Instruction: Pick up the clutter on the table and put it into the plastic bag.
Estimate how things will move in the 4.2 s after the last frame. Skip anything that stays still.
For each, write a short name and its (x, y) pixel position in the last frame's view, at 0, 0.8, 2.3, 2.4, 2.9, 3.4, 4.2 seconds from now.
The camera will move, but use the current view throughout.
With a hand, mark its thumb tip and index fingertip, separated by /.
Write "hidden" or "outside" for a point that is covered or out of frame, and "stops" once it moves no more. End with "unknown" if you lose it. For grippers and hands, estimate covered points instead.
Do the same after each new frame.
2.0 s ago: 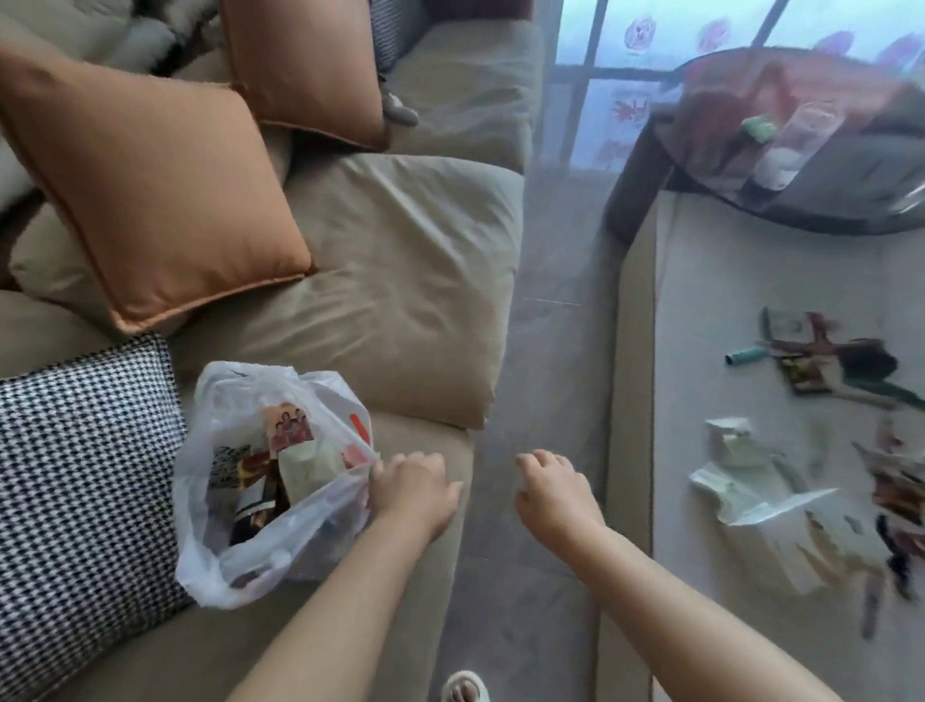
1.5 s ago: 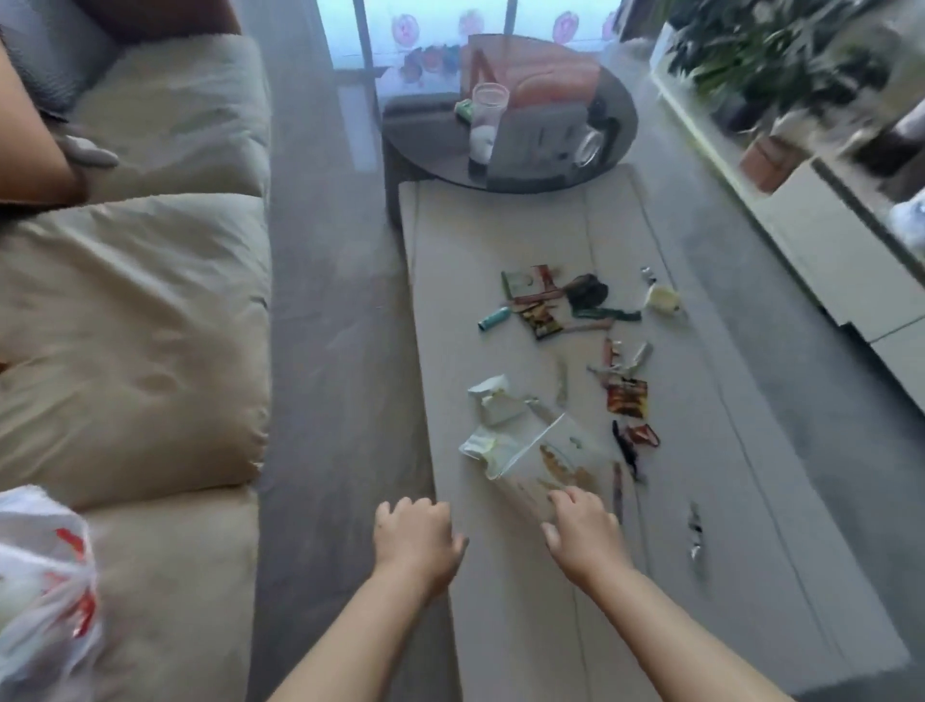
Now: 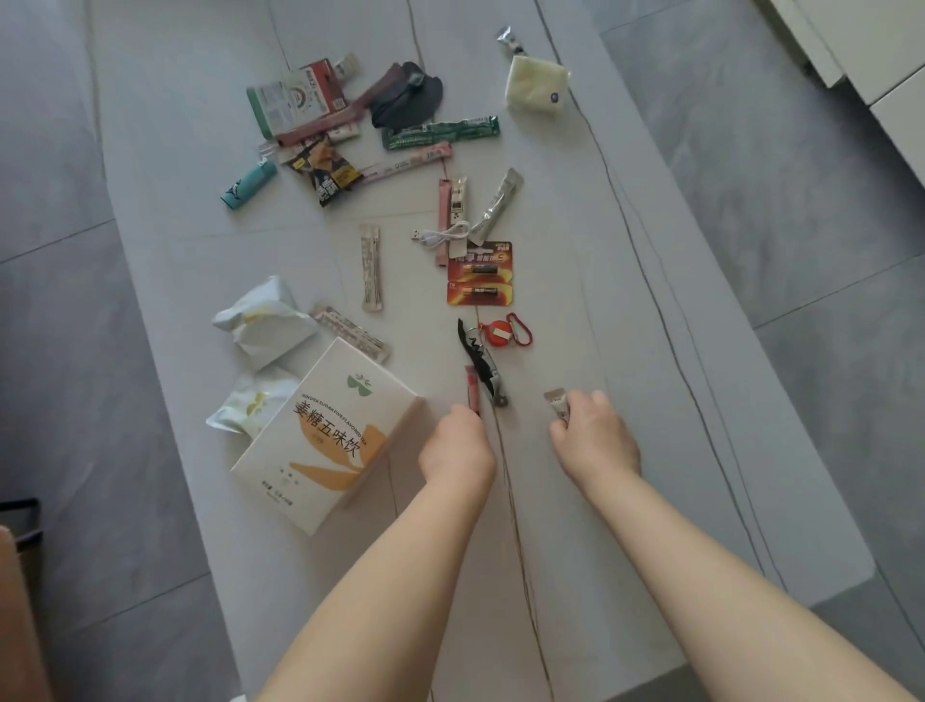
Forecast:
pink stick sachet: (473, 391) (470, 326) outside outside outside outside hidden
black corkscrew: (481, 362) (490, 336) outside outside outside outside hidden
small silver tube: (558, 404) (509, 323) outside outside hidden hidden hidden
red carabiner keychain: (506, 331) (512, 339) (121, 496) outside outside outside hidden
left hand: (466, 437)/(465, 426) (500, 355)/(471, 350) outside outside unknown
right hand: (565, 413)/(569, 409) (519, 338)/(510, 317) (76, 420)/(68, 428) outside outside outside outside

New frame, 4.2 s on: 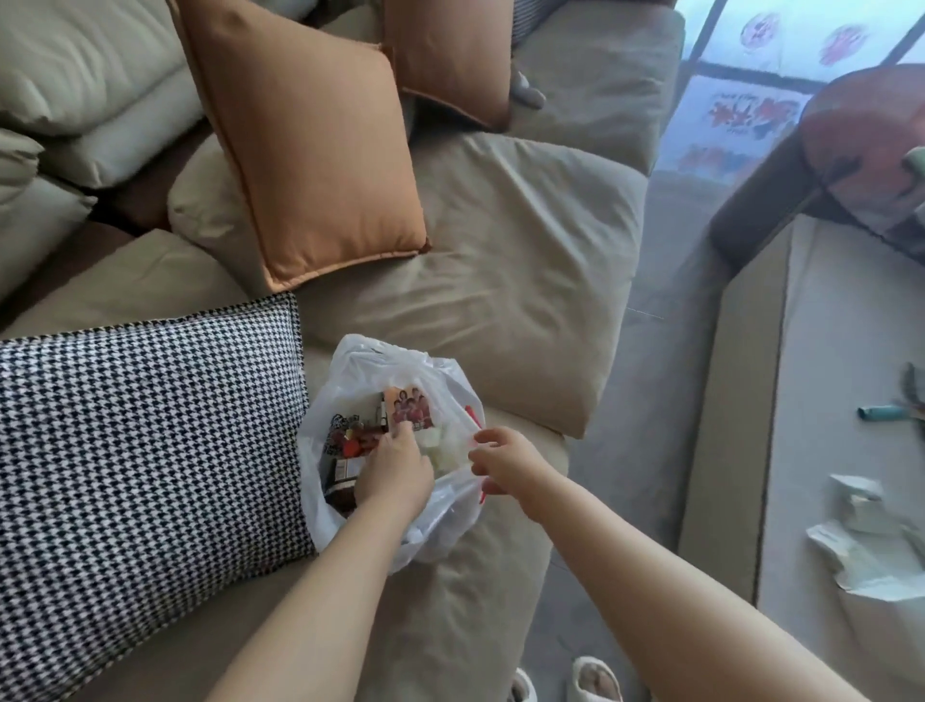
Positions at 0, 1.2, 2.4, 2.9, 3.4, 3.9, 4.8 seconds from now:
white snack pouch: (864, 504) (864, 504) (847, 504) (820, 477) (662, 412) (378, 427) (377, 474)
white snack pouch: (853, 553) (853, 553) (832, 551) (843, 515) (678, 436) (426, 433) (409, 463)
left hand: (419, 447)/(408, 424) (901, 551)/(882, 536) (819, 496)/(847, 486) (830, 490)/(807, 452) (678, 426)/(641, 390) (392, 430)/(350, 410) (597, 426)/(576, 409)
right hand: (477, 456)/(475, 440) outside (862, 561)/(875, 541) (875, 528)/(887, 507) (702, 446)/(715, 429) (419, 441)/(440, 391) (650, 461)/(652, 428)

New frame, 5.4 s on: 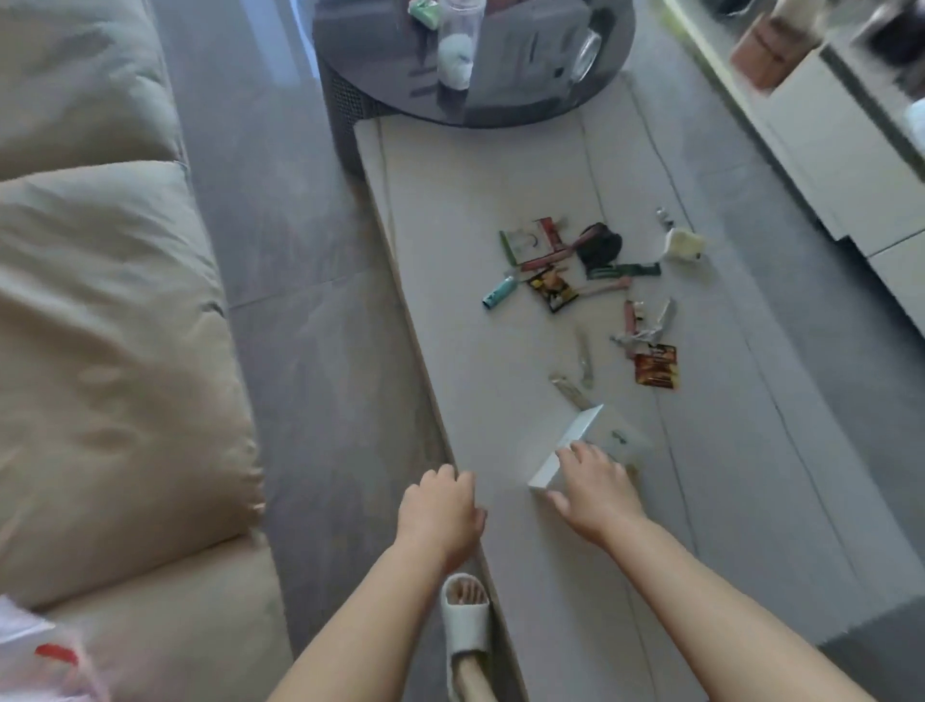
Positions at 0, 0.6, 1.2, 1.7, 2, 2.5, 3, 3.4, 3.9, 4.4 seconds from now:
white and orange tea box: (596, 446) (583, 471) (517, 463) (191, 530) outside outside outside outside outside outside
white plastic bag: (46, 654) (46, 654) (46, 654) (46, 654) (46, 654) (46, 654) (46, 654) outside outside outside
left hand: (483, 501)/(467, 478) (561, 494)/(546, 471) (480, 472)/(469, 471) (93, 568)/(84, 562) outside outside outside outside outside outside
right hand: (547, 484)/(557, 453) (593, 456)/(618, 410) (544, 439)/(547, 409) (190, 506)/(197, 445) outside outside outside outside outside outside

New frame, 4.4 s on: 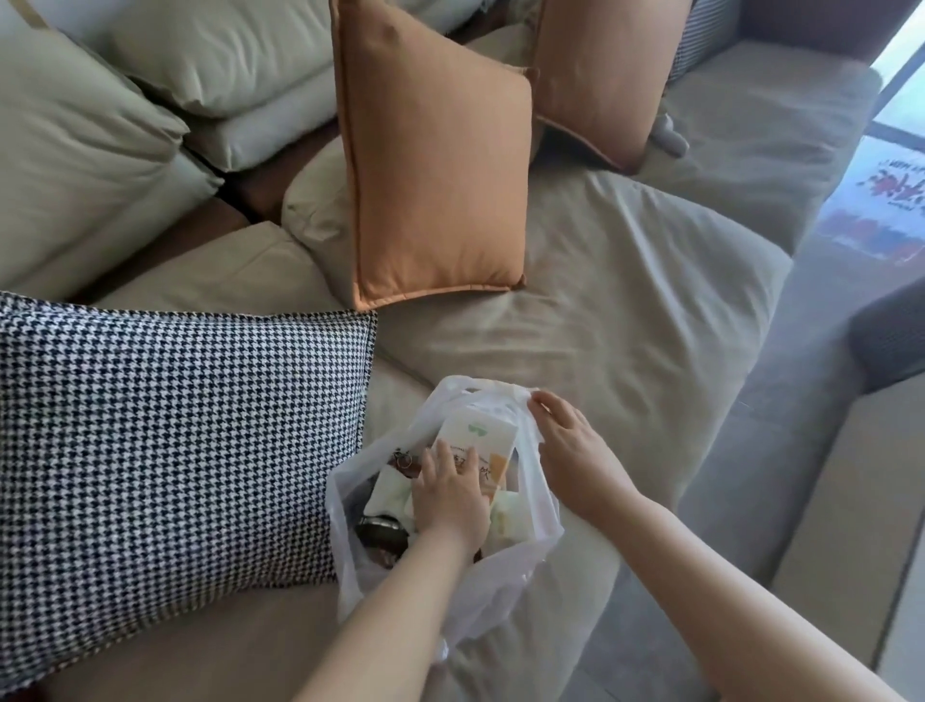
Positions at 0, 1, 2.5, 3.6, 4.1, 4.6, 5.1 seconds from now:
left hand: (482, 486)/(469, 438) (894, 686)/(847, 628) outside outside outside outside outside
right hand: (553, 442)/(530, 391) outside/(912, 646) outside outside outside outside outside

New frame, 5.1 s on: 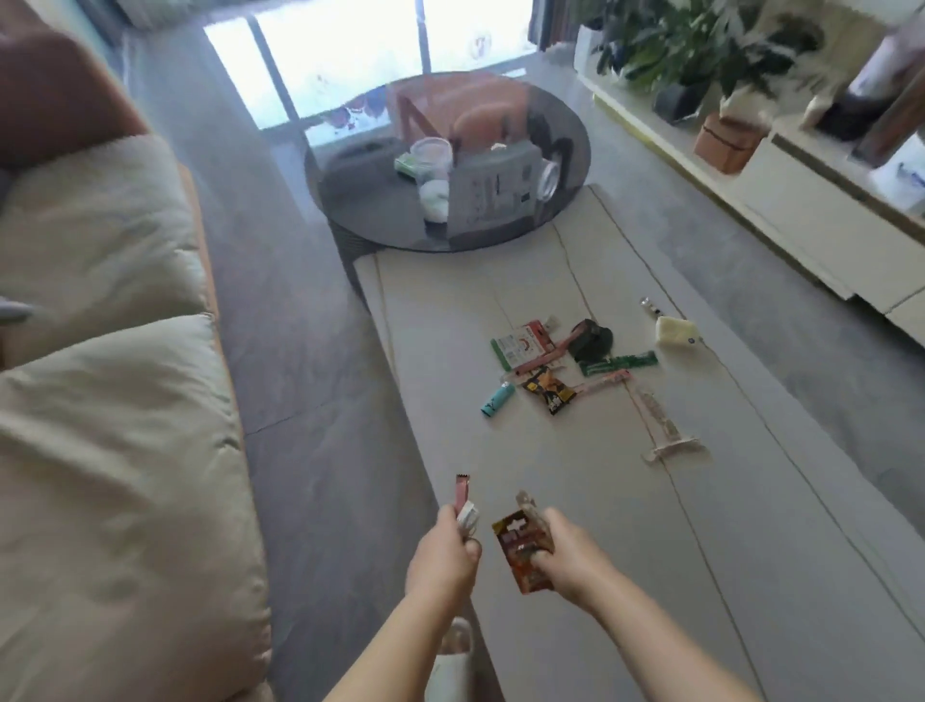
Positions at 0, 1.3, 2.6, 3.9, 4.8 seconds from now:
beige stick sachet: (532, 514) outside hidden hidden hidden
red and orange battery pack: (525, 550) outside hidden hidden hidden
white stick sachet: (673, 450) (673, 450) (673, 450) (673, 431) (639, 409)
silver-beige stick sachet: (658, 412) (658, 412) (658, 412) (658, 412) (642, 396)
black and orange snack packet: (548, 389) (548, 389) (548, 389) (550, 383) (558, 363)
left hand: (462, 540)/(465, 524) outside (240, 680)/(255, 663) (542, 398)/(560, 388) (561, 368)/(554, 342)
right hand: (538, 550)/(534, 534) outside (309, 636)/(318, 600) (648, 453)/(646, 444) (656, 412)/(655, 408)

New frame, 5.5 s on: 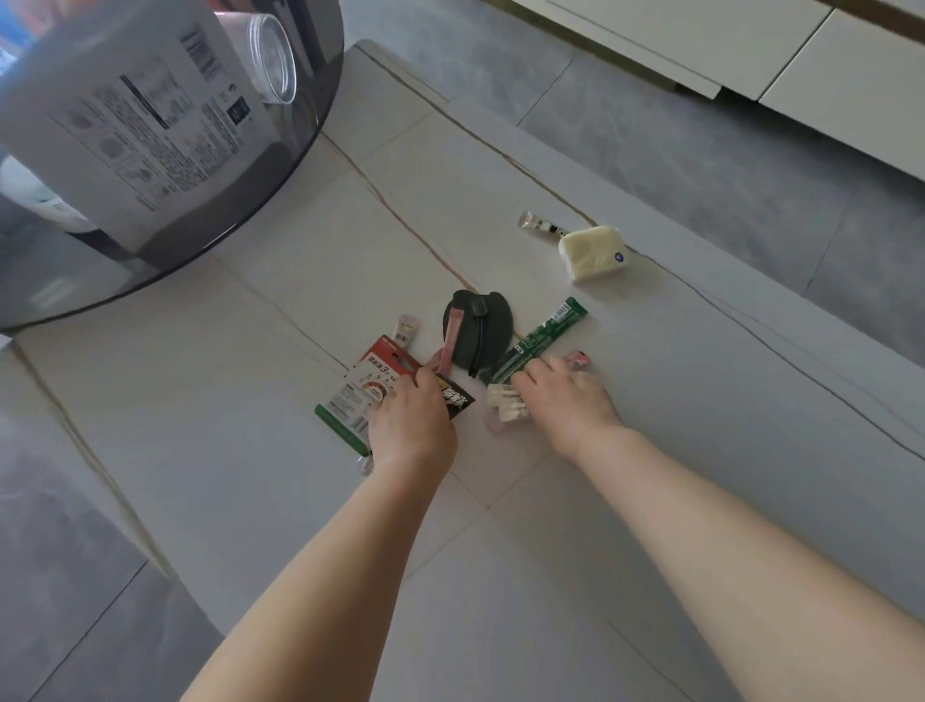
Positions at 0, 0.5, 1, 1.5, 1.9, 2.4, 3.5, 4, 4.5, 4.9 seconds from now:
white stick sachet: (506, 405) (500, 383) (514, 433) (590, 552) hidden hidden hidden hidden hidden hidden
black and orange snack packet: (447, 398) (452, 406) (443, 446) (447, 571) hidden hidden hidden hidden hidden hidden
long green sachet: (535, 340) (537, 336) (507, 422) (580, 553) outside hidden hidden hidden hidden hidden
long pink and white sachet: (574, 362) (501, 400) (548, 475) (622, 592) outside hidden hidden hidden hidden hidden
left hand: (432, 412)/(427, 378) (433, 417)/(434, 381) (439, 460)/(433, 433) (474, 543)/(454, 523) outside unknown
right hand: (547, 397)/(519, 369) (547, 376)/(525, 353) (554, 437)/(551, 417) (570, 535)/(556, 514) outside unknown

